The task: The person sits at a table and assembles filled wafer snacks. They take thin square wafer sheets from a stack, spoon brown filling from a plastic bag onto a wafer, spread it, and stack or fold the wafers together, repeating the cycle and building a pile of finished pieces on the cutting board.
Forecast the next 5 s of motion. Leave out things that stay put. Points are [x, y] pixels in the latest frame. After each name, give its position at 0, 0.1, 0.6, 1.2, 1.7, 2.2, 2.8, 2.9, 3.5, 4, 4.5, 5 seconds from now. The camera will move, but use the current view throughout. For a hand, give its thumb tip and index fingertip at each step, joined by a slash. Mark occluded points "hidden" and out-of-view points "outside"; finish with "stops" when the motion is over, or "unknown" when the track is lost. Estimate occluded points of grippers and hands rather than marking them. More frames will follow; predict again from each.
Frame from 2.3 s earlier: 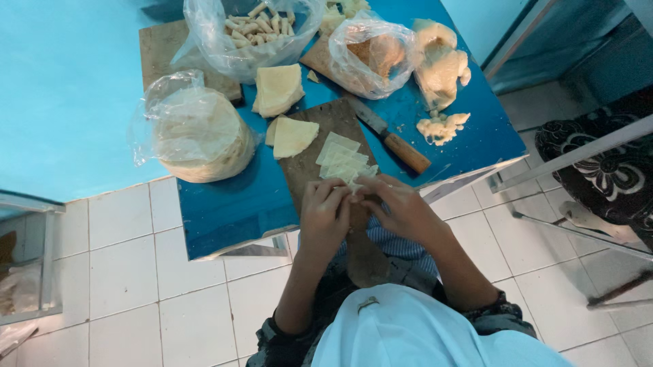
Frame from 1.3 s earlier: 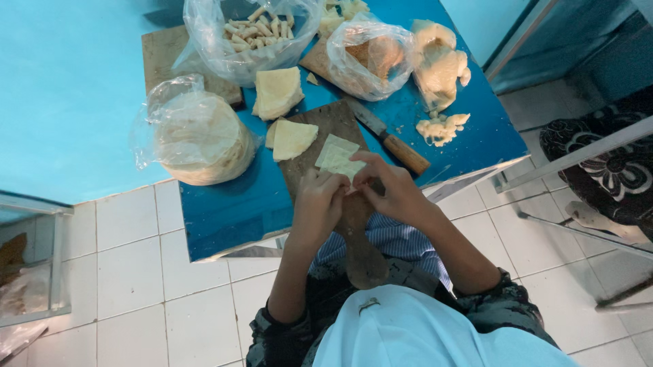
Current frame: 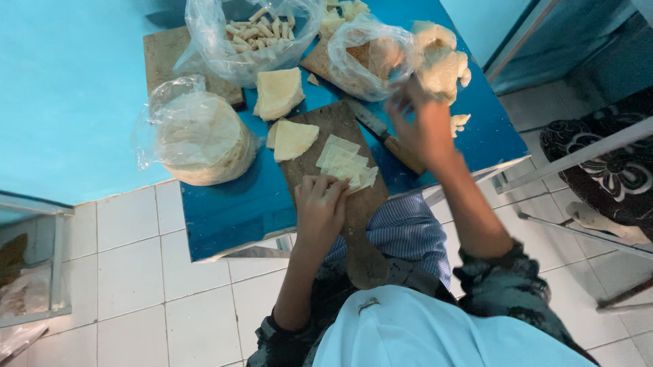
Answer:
small white plastic spoon: [377, 66] [380, 65] [390, 62] [371, 152] [368, 154] [361, 155] [408, 51] [396, 48] [377, 68] stops
right hand: [391, 110]/[392, 92] [390, 77]/[392, 63] [415, 60]/[414, 38] [397, 135]/[402, 113] [391, 134]/[393, 108] [377, 128]/[375, 105] [437, 42]/[450, 15] [424, 44]/[433, 15] [360, 197]/[350, 177] [361, 185]/[341, 158] [351, 186]/[338, 166] [354, 183]/[340, 164]

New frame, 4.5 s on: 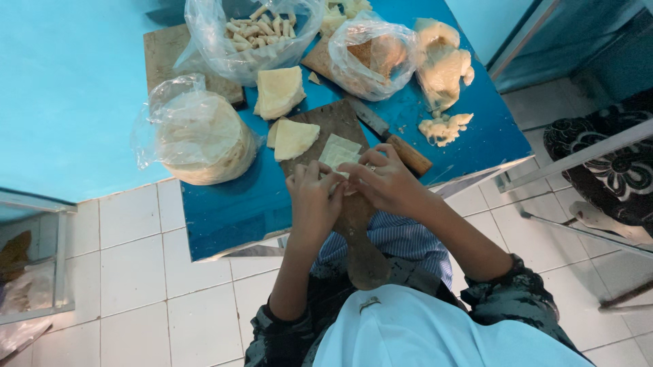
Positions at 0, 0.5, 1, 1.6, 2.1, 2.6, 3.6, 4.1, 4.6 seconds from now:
small white plastic spoon: [379, 67] [379, 67] [379, 67] [379, 67] [379, 67] [379, 67] [379, 55] [380, 51] [370, 47]
thin pale wafer sheet: [346, 179] [343, 174] [345, 174] [336, 163] [345, 175] [349, 182] hidden hidden hidden
left hand: [343, 187]/[344, 178] [339, 187]/[342, 179] [340, 182]/[341, 176] [328, 175]/[323, 159] [347, 183]/[329, 157] [339, 182]/[335, 158] [331, 180]/[326, 165] [335, 181]/[330, 167] [333, 185]/[324, 171]
right hand: [352, 185]/[339, 165] [355, 182]/[341, 163] [356, 186]/[350, 167] [350, 176]/[340, 150] [356, 179]/[351, 142] [361, 185]/[346, 150] [374, 40]/[373, 18] [382, 54]/[380, 38] [383, 54]/[378, 32]

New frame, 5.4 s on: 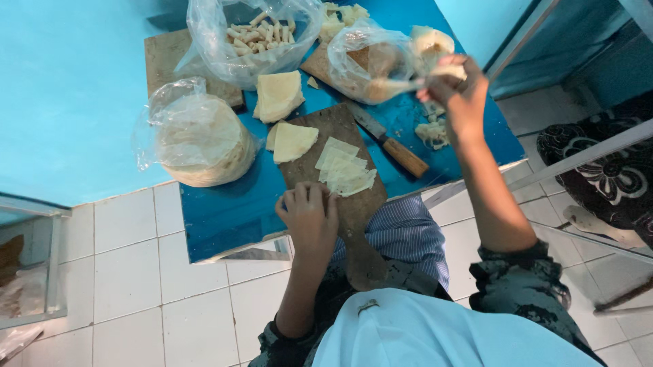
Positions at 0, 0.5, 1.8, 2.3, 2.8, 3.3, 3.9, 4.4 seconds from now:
small white plastic spoon: [398, 87] [363, 171] [360, 170] [362, 170] [368, 154] [369, 158] [376, 72] [376, 72]
left hand: [335, 196]/[326, 194] [327, 197]/[327, 184] [328, 196]/[331, 183] [327, 194]/[331, 187] [328, 193]/[330, 189] [327, 193]/[331, 186] [329, 194]/[333, 187] [337, 191]/[342, 172]
right hand: [433, 83]/[442, 64] [395, 160]/[399, 144] [401, 161]/[406, 150] [399, 160]/[406, 144] [407, 145]/[415, 124] [407, 147]/[414, 126] [388, 130]/[395, 103] [370, 179]/[372, 158]

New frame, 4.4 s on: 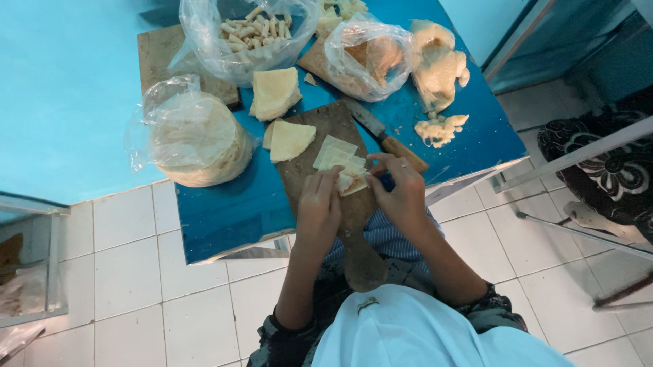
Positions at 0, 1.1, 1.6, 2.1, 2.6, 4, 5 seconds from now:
thin pale wafer sheet: [351, 181] [348, 186] [348, 181] [347, 178] [344, 173] [333, 161] [342, 175]
left hand: [336, 189]/[341, 170] [341, 190]/[344, 181] [346, 190]/[346, 184] [340, 182]/[342, 178] [342, 181]/[341, 177] [332, 174]/[329, 168] [346, 182]/[315, 145]
right hand: [369, 177]/[371, 156] [366, 196]/[354, 178] [360, 196]/[353, 177] [361, 177]/[344, 157] [354, 178]/[337, 146] [348, 168]/[327, 145] [349, 173]/[335, 131]

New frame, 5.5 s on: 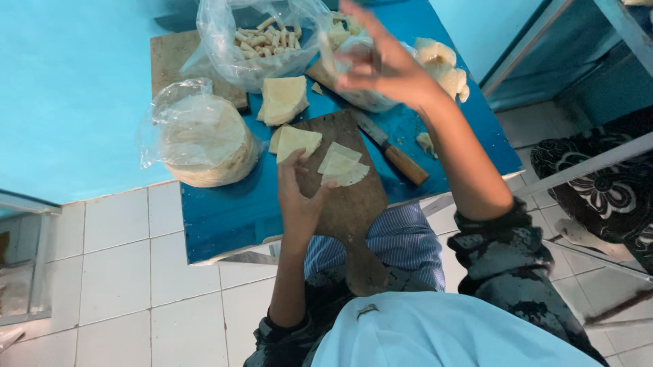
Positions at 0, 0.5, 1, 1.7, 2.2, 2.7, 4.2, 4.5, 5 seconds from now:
small white plastic spoon: [377, 77] [375, 74] [384, 72] [397, 70] [359, 153] [351, 163] [388, 78] stops
left hand: [338, 182]/[303, 150] [338, 180]/[309, 150] [338, 177]/[312, 153] [331, 187]/[321, 180] [325, 180]/[318, 167] [326, 180]/[320, 170] [333, 178]/[329, 162] [333, 180]/[333, 163] [335, 179]/[337, 166]
right hand: [348, 85]/[341, 34] [375, 84]/[375, 68] [381, 65]/[378, 46] [421, 63]/[440, 47] [389, 143]/[400, 124] [382, 161]/[393, 145] [358, 173]/[362, 145] [351, 174]/[360, 142] [348, 181]/[345, 155]

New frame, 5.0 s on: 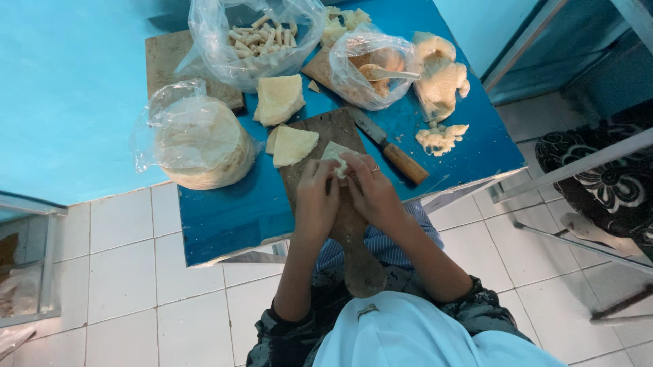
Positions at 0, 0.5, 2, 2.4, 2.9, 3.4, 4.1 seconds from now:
thin pale wafer sheet: [340, 169] [341, 172] [337, 166] [335, 164] [329, 160] [321, 150] [336, 160]
left hand: [335, 178]/[336, 165] [340, 186]/[338, 176] [331, 176]/[332, 173] [325, 171]/[328, 164] [327, 171]/[323, 153] [318, 157]/[314, 139] [325, 163]/[297, 138]
right hand: [348, 180]/[344, 153] [353, 181]/[337, 156] [347, 168]/[324, 133] [345, 164]/[325, 137] [338, 165]/[323, 136] [334, 160]/[321, 130] [341, 164]/[328, 122]

